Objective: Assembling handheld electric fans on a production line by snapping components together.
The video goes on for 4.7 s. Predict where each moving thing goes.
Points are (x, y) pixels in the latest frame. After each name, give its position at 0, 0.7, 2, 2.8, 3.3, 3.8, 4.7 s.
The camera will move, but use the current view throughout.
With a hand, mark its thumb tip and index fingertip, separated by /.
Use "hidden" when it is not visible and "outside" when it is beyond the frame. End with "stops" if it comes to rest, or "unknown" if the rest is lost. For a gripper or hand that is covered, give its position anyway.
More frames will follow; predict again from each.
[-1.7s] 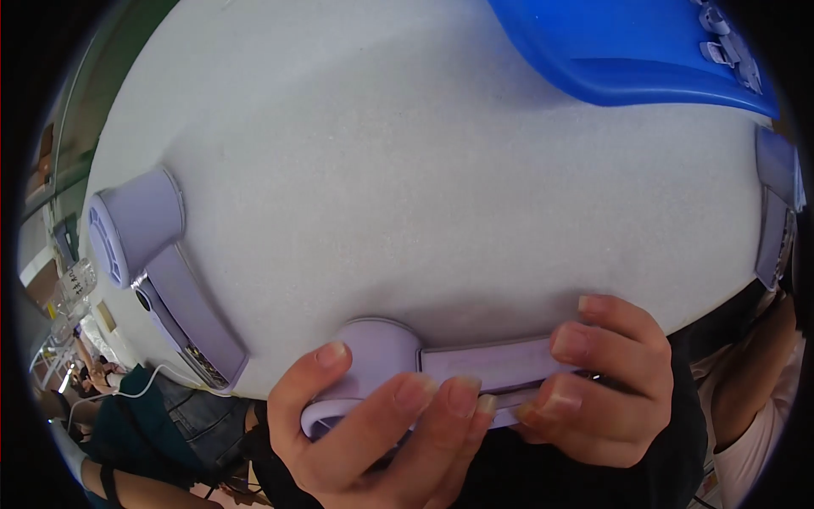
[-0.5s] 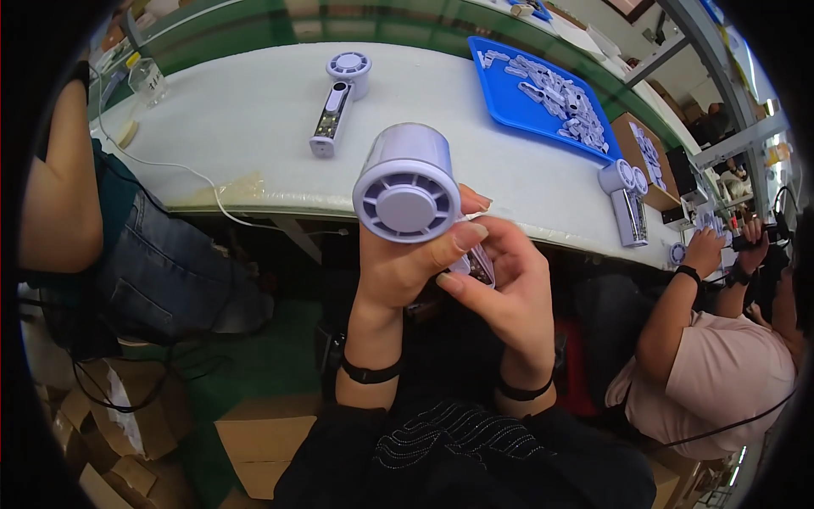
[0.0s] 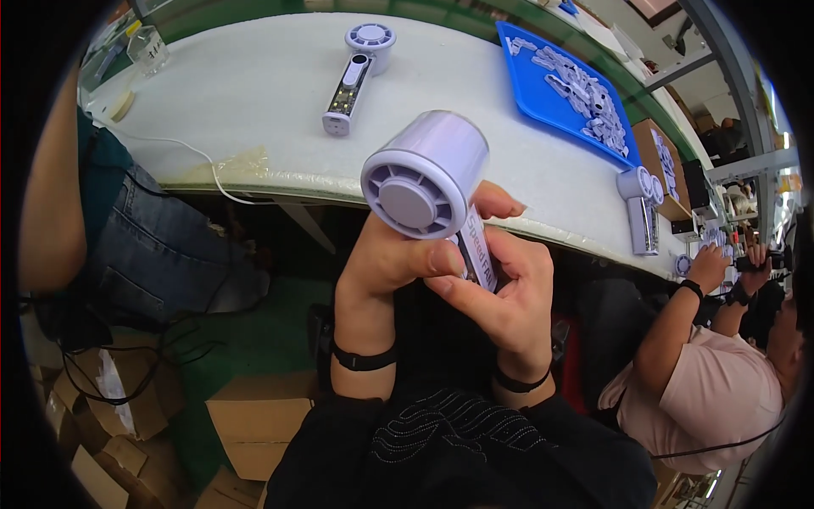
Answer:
lavender handheld fan: (443, 197) (457, 190) (345, 76) stops
lavender handheld fan: (639, 207) (639, 207) (639, 207) (635, 208) (534, 181) (512, 189) (516, 192)
small lavender button cover: hidden hidden hidden (639, 242) (597, 206) (506, 188) (507, 196)
left hand: (452, 251)/(490, 214) (496, 254)/(494, 176) (522, 54)/(512, 23) (613, 196)/(633, 170) (499, 186)/(497, 125) (487, 193)/(511, 169) (485, 194)/(508, 183)
right hand: (434, 282)/(446, 254) (431, 279)/(443, 249) (562, 68)/(563, 63) (641, 241)/(652, 223) (587, 212)/(603, 191) (517, 206)/(524, 189) (512, 211)/(524, 197)

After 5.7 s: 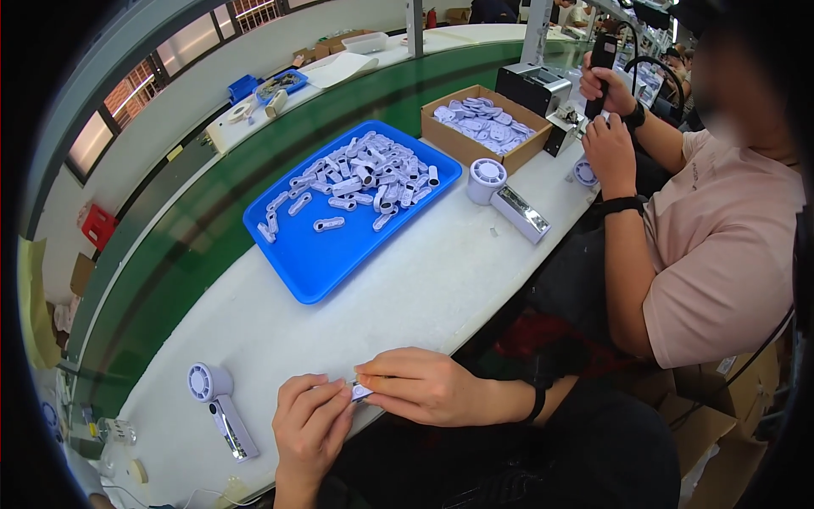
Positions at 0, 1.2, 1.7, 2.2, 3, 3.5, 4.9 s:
lavender handheld fan: (352, 394) hidden (95, 197) (115, 206) (151, 263) (232, 304) (230, 318)
lavender handheld fan: (505, 200) (505, 200) (505, 200) (505, 200) (505, 200) (505, 200) (382, 311)
small lavender button cover: (359, 391) (82, 208) (165, 221) hidden hidden hidden (223, 324)
right hand: (374, 398)/(363, 377) (115, 188)/(73, 155) (165, 253)/(156, 205) (157, 300)/(161, 240) (209, 237)/(241, 197) (315, 208)/(317, 202) (402, 304)/(394, 299)

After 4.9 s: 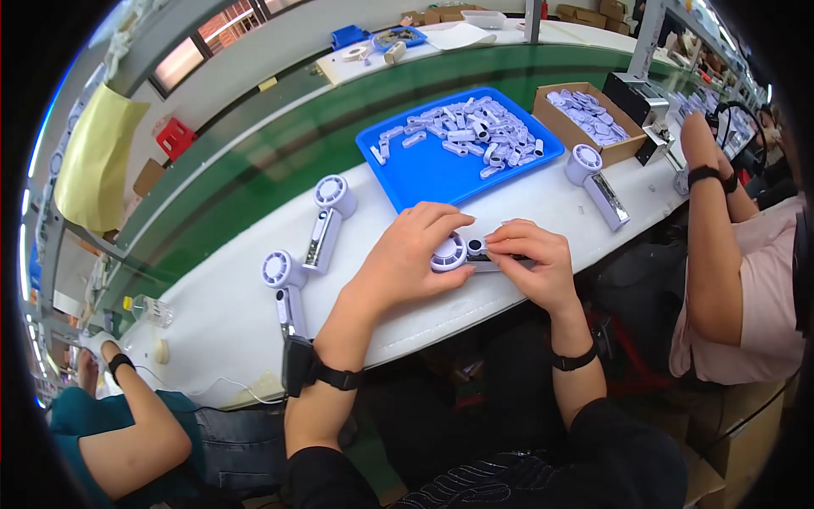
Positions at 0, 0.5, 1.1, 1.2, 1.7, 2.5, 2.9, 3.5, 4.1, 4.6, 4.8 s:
lavender handheld fan: (473, 253) (480, 261) (477, 263) (478, 264) (480, 267) (479, 265) (480, 267) (471, 265) (474, 266) stops
left hand: (467, 267)/(462, 236) (475, 262)/(477, 245) stops
right hand: (496, 249)/(492, 241) (498, 257)/(491, 243) (495, 264)/(490, 250) (495, 263)/(490, 249) (497, 266)/(491, 252) (500, 266)/(494, 252) (500, 274)/(501, 251) (501, 262)/(497, 247) stops

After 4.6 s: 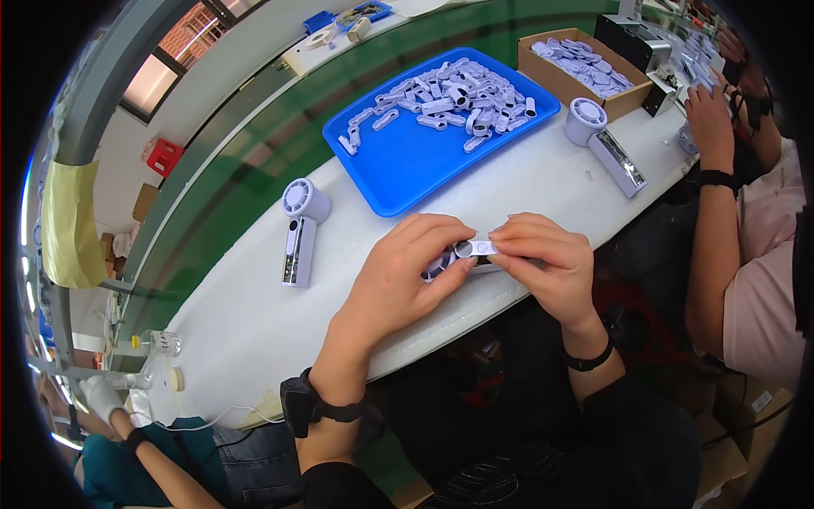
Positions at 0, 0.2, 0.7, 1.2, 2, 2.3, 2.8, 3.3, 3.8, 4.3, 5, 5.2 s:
lavender handheld fan: (471, 260) (474, 261) (470, 262) (473, 266) (475, 262) (477, 262) (477, 261) (475, 264) (476, 270) (473, 259) (218, 124) (39, 255)
small lavender button cover: (476, 248) (476, 249) (478, 253) (482, 257) (481, 254) (487, 253) (490, 253) (487, 260) (493, 268) (483, 253) (281, 133) hidden
left hand: (469, 263)/(469, 238) (464, 268)/(470, 239) (459, 268)/(467, 245) (460, 275)/(472, 252) (460, 269)/(476, 250) (466, 271)/(480, 252) (462, 265)/(469, 248) (462, 276)/(472, 254) (457, 294)/(473, 261) (461, 281)/(471, 240) (209, 170)/(259, 77) (52, 224)/(117, 98)
right hand: (500, 252)/(499, 237) (498, 257)/(495, 244) (497, 259)/(495, 247) (500, 262)/(496, 250) (501, 259)/(494, 249) (505, 258)/(498, 248) (500, 269)/(494, 245) (496, 278)/(497, 248) (498, 293)/(498, 251) (490, 283)/(489, 237) (313, 177)/(314, 53) unknown

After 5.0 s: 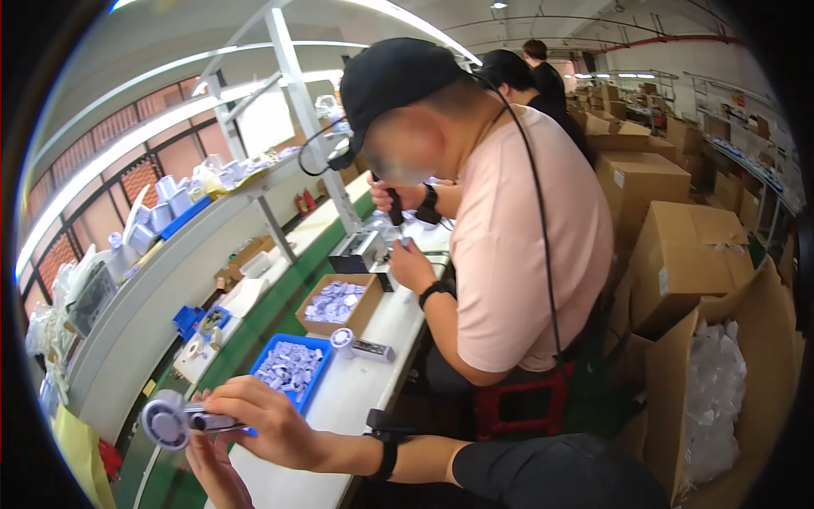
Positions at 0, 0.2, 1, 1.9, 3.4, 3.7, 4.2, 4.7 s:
lavender handheld fan: (191, 420) (130, 447) (176, 390) (167, 399) (155, 384) (154, 382) (160, 406) (150, 385)
small lavender button cover: (210, 421) hidden hidden (186, 413) (169, 404) stops
left hand: (193, 435)/(190, 402) (138, 439)/(138, 404) (189, 396)/(182, 393) (168, 386)/(183, 386) (170, 407)/(175, 369) (161, 410)/(175, 367) (170, 412)/(175, 384) (157, 405)/(170, 368)
right hand: (223, 431)/(210, 403) (166, 458)/(141, 431) (199, 434)/(177, 406) (191, 432)/(194, 425) (163, 424)/(175, 416) (170, 421)/(185, 411) (193, 439)/(201, 425) (182, 426)/(189, 411)

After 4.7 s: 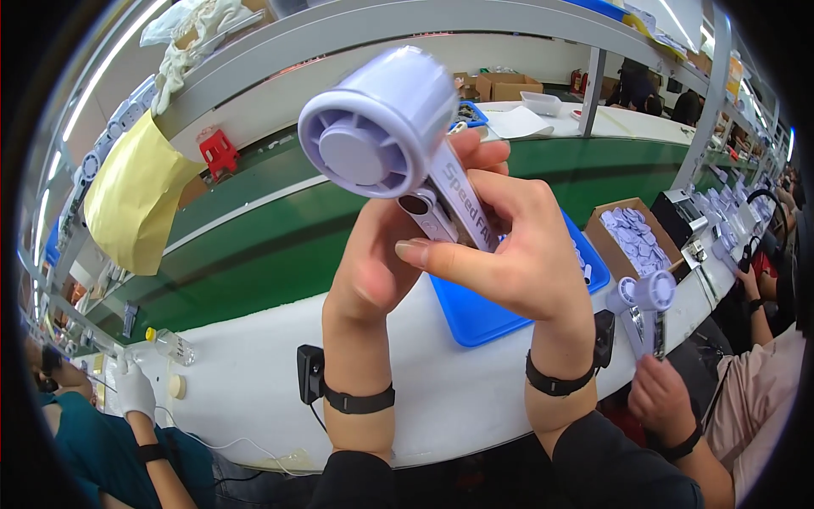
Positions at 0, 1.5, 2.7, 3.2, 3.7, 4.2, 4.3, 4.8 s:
lavender handheld fan: (407, 153) (375, 160) (346, 130) (326, 132) (343, 126) (323, 185) (333, 181) (416, 129)
small lavender button cover: (426, 215) (422, 225) (358, 165) (348, 180) (359, 166) (349, 241) (360, 243) (403, 201)
left hand: (429, 230)/(476, 154) (376, 191)/(434, 141) (403, 179)/(386, 122) (483, 226)/(390, 113) (423, 173)/(391, 128) (339, 183)/(364, 167) (353, 190)/(374, 174) (399, 267)/(418, 130)
right hand: (415, 268)/(439, 238) (403, 265)/(409, 243) (383, 198)/(380, 156) (373, 206)/(391, 141) (381, 201)/(385, 154) (353, 276)/(365, 253) (356, 285)/(373, 265) (366, 252)/(372, 209)

